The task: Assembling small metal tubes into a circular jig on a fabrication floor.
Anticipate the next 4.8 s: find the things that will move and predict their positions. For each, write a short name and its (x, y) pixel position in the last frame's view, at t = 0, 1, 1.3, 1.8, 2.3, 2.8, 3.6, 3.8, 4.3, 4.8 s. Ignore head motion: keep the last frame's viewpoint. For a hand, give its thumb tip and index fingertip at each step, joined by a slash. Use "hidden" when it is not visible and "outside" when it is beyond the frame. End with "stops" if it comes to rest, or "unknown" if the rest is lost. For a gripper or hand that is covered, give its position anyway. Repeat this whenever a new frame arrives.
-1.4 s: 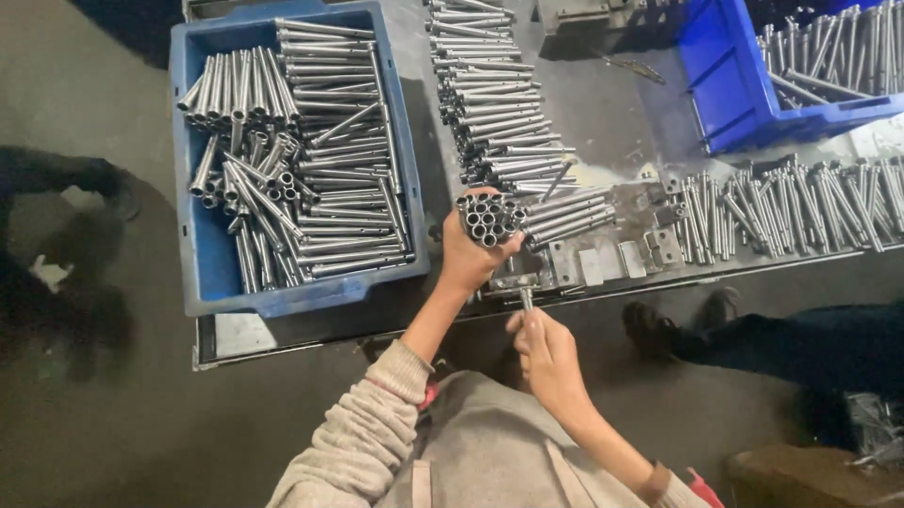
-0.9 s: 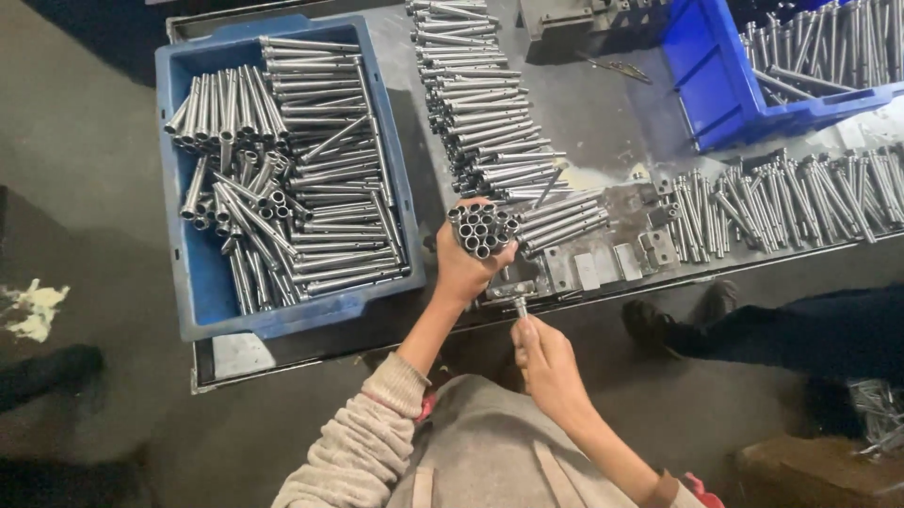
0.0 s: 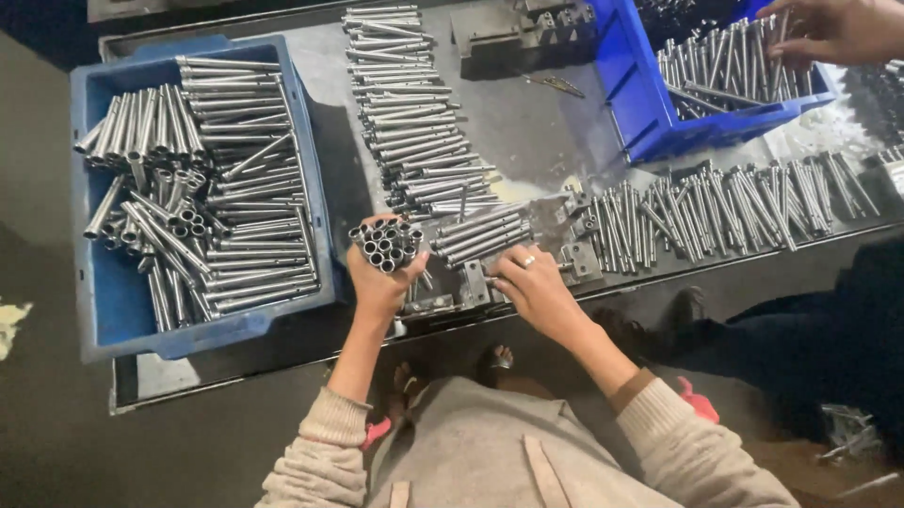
bundle of metal tubes: (387, 244) (403, 242) (394, 254) (395, 264) (415, 257) (404, 246) (394, 261) stops
small metal tube: hidden (467, 309) (442, 355) (416, 383) (525, 285) (695, 215) hidden hidden hidden hidden
left hand: (427, 257)/(396, 225) (439, 251)/(416, 222) (430, 255)/(406, 226) (430, 263)/(413, 243) (449, 257)/(425, 229) (447, 253)/(422, 229) (427, 266)/(413, 247) stops
right hand: (497, 289)/(500, 286) (466, 294)/(453, 315) (439, 315)/(426, 340) (402, 351)/(411, 382) (497, 293)/(505, 289) (670, 210)/(707, 179) (434, 320)/(432, 353) (436, 314)/(438, 349) (437, 313)/(440, 352) (434, 350)/(424, 359)

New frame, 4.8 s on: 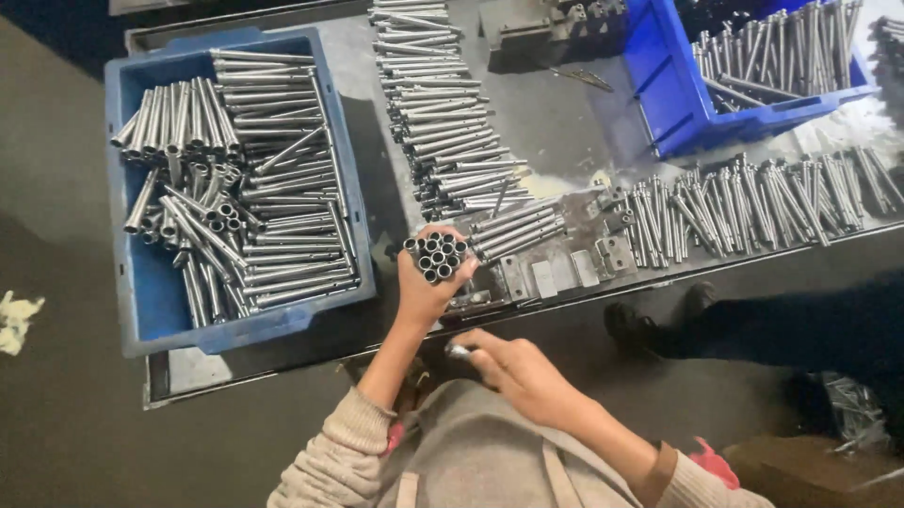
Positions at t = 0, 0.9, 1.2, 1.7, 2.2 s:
bundle of metal tubes: (436, 257) (446, 269) (466, 272) (442, 262) (450, 259)
small metal tube: (480, 361) (745, 220) hidden hidden hidden
small metal tube: hidden hidden (523, 278) (478, 362) (531, 335)
left hand: (476, 262)/(463, 247) (484, 260)/(468, 248) (502, 275)/(479, 238) (479, 268)/(463, 249) (484, 265)/(472, 251)
right hand: (482, 353)/(469, 361) (706, 216)/(736, 193) (528, 270)/(526, 250) (471, 323)/(467, 353) (528, 328)/(517, 316)

